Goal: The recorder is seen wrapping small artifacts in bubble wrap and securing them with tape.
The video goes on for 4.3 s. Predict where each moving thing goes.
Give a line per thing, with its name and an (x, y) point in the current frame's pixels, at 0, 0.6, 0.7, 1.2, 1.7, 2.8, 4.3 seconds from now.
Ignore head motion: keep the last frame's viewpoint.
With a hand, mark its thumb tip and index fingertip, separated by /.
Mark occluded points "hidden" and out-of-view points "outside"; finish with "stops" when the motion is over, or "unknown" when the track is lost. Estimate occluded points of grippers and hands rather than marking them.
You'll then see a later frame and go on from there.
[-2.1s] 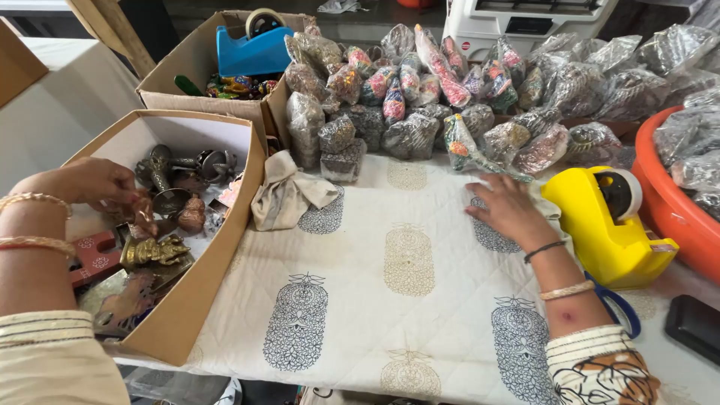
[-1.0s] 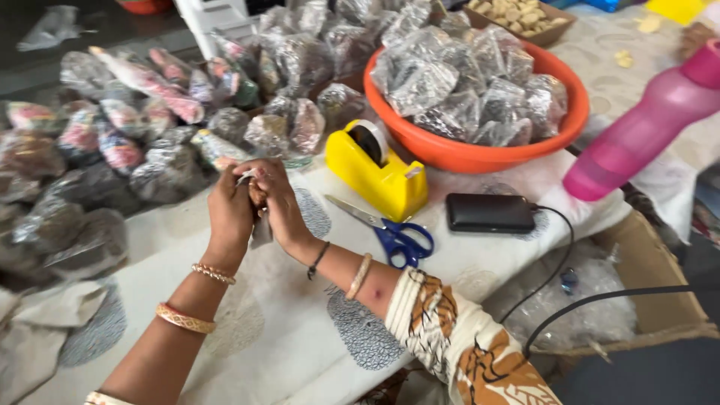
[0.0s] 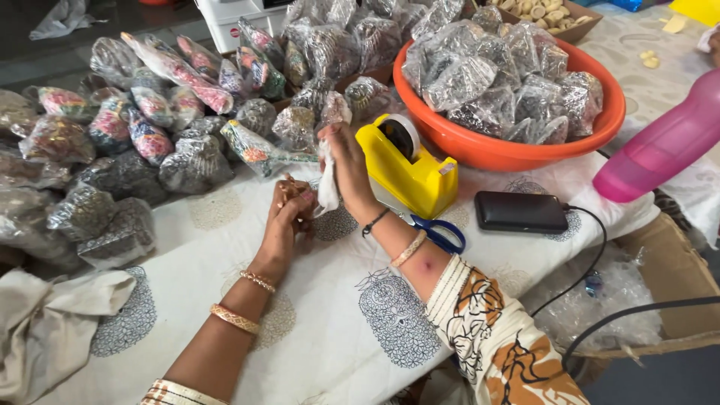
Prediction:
small copper figurine: (297, 205) (306, 213) (307, 210) (261, 181) (279, 192) (271, 187) (272, 193)
small white wiping cloth: (327, 182) (314, 199) (322, 192) (284, 191) (307, 183) (304, 193) (346, 171)
left hand: (303, 202)/(304, 190) (315, 208)/(318, 208) (315, 204)/(319, 209) (266, 178)/(269, 172) (279, 178)/(287, 178) (286, 190)/(278, 177) (278, 211)/(264, 170)
right hand: (327, 135)/(315, 141) (306, 151)/(303, 182) (320, 139)/(311, 165) (273, 216)/(271, 170) (300, 203)/(285, 168) (284, 216)/(281, 174) (329, 214)/(319, 191)

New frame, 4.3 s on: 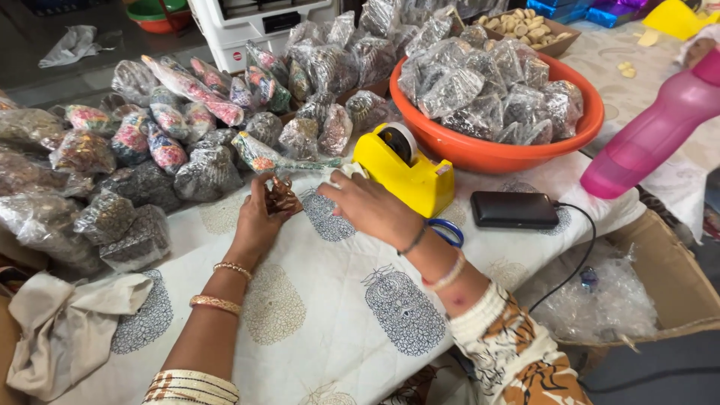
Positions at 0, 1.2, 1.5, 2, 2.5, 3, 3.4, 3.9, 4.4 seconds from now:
clear bubble wrap sheet: hidden hidden hidden hidden hidden (543, 305) (522, 312) (537, 300) (571, 291)
left hand: (288, 214)/(274, 176) (289, 217)/(268, 180) (288, 217)/(266, 180) (293, 218)/(269, 174) (287, 218)/(261, 180) (286, 219)/(264, 179) (287, 217)/(266, 172) (301, 200)/(293, 183) (540, 329)/(548, 321)
right hand: (337, 213)/(327, 193) (571, 307)/(586, 301) (546, 269)/(561, 260) (604, 314)/(593, 299) (513, 326)/(519, 313) (561, 293)/(553, 275) (523, 299)/(521, 295) (554, 277)/(549, 273) (598, 280)/(586, 276)

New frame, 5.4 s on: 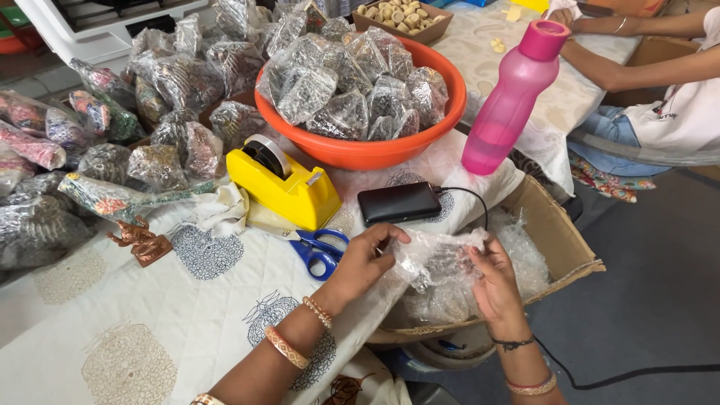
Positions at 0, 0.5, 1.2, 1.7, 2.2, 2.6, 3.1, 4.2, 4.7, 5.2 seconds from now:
clear bubble wrap sheet: (436, 258) (437, 245) (403, 242) (411, 250) (228, 240) (126, 224) (177, 231) (170, 226) (151, 228) (144, 242)
left hand: (393, 263)/(404, 242) (414, 259)/(399, 225) (373, 225)/(373, 219) (397, 278)/(382, 216) (172, 251)/(179, 241) (18, 252)/(12, 242) (173, 285)/(163, 258) (121, 256)/(109, 244) (70, 259)/(60, 255) (51, 258)/(42, 256)
right hand: (471, 251)/(474, 236) (474, 243)/(487, 234) (423, 302)/(429, 299) (440, 249)/(447, 226) (282, 194)/(286, 187) (195, 169)/(194, 167) (209, 185)/(203, 191) (234, 162)/(220, 165) (214, 166)/(211, 178) (208, 172)/(207, 176)

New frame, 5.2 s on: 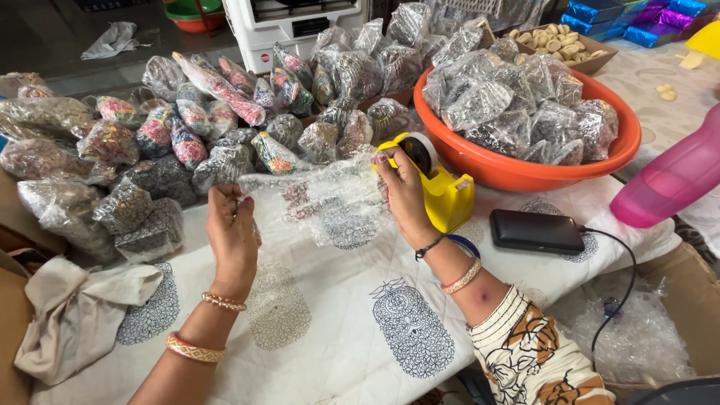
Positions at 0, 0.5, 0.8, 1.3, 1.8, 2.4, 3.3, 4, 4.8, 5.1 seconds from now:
clear bubble wrap sheet: (318, 202) (315, 242) (316, 269) (334, 253) (333, 249) (335, 251) (333, 249) (319, 248) (325, 254) (325, 255)
left hand: (250, 196)/(245, 193) (245, 216)/(242, 198) (235, 247)/(232, 239) (321, 259)/(324, 231) (325, 263)/(319, 221) (335, 265)/(322, 221) (335, 260)/(317, 223) (334, 262)/(323, 233) (340, 264)/(324, 230) (347, 271)/(323, 228)
right hand: (379, 157)/(374, 160) (369, 173)/(369, 172) (350, 213)/(352, 203) (348, 200)/(360, 203) (357, 189)/(359, 190) (360, 205)/(365, 194) (397, 221)/(400, 216) (509, 346)/(517, 356) (477, 352)/(499, 350) (369, 274)/(388, 265)

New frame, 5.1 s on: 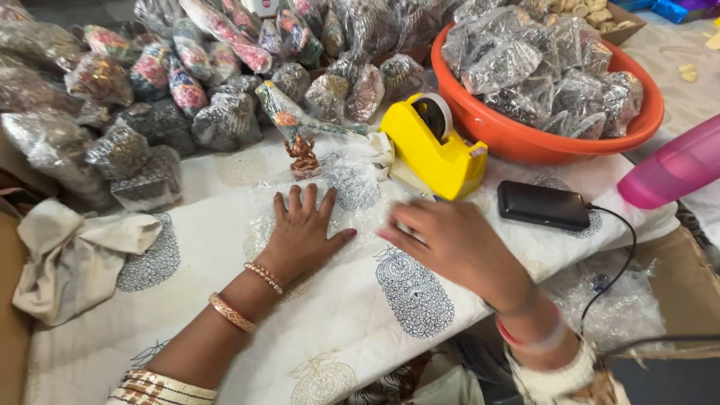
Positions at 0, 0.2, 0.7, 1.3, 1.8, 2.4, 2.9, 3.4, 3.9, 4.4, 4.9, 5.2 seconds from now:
golden brass figurine: hidden hidden hidden outside outside outside outside outside (324, 174) (317, 181) (321, 178) (323, 185)
small white wiping cloth: (372, 152) (372, 152) (372, 152) (372, 152) (372, 152) (372, 152) (372, 152) (372, 152) (366, 155) (363, 153) (355, 142) (314, 170)
left hand: (353, 232)/(330, 188) (352, 239)/(326, 195) (334, 221)/(326, 198) outside outside outside outside (26, 222)/outside (336, 174)/(319, 176) (320, 178)/(321, 177) (331, 198)/(322, 178) (332, 203)/(332, 197)
right hand: (382, 236)/(402, 227) (331, 205)/(337, 194) (329, 228)/(318, 182) (333, 237)/(321, 191) (332, 234)/(320, 195) (334, 233)/(323, 197) (335, 233)/(324, 197) (328, 232)/(318, 197) (374, 149)/(381, 148) (369, 179)/(364, 158) (361, 155)/(362, 146) (324, 191)/(325, 179)

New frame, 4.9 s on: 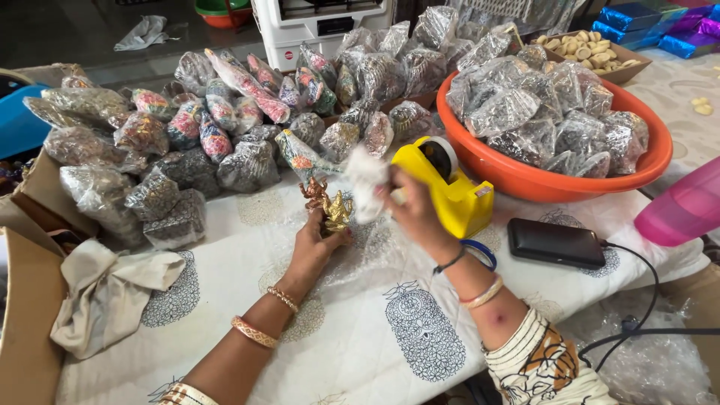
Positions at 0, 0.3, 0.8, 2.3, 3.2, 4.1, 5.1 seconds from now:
small copper figurine: (314, 195) (314, 195) (314, 195) (314, 195) (314, 195) (314, 195) (249, 197)
golden brass figurine: (335, 215) (337, 222) (340, 234) (327, 213) (346, 222) (360, 212) (358, 216)
small white wiping cloth: (367, 182) (329, 208) (334, 211) (349, 217) (397, 198) stops
left hand: (345, 235)/(336, 216) (345, 239)/(346, 233) (355, 245)/(347, 229) (350, 231)/(328, 202) (357, 237)/(340, 207) (313, 214)/(297, 205) (248, 189)/(238, 179)
right hand: (373, 194)/(373, 186) (338, 229)/(339, 217) (346, 213)/(342, 196) (351, 216)/(339, 205) (348, 222)/(344, 207) (357, 209)/(362, 204) (357, 214)/(360, 215)

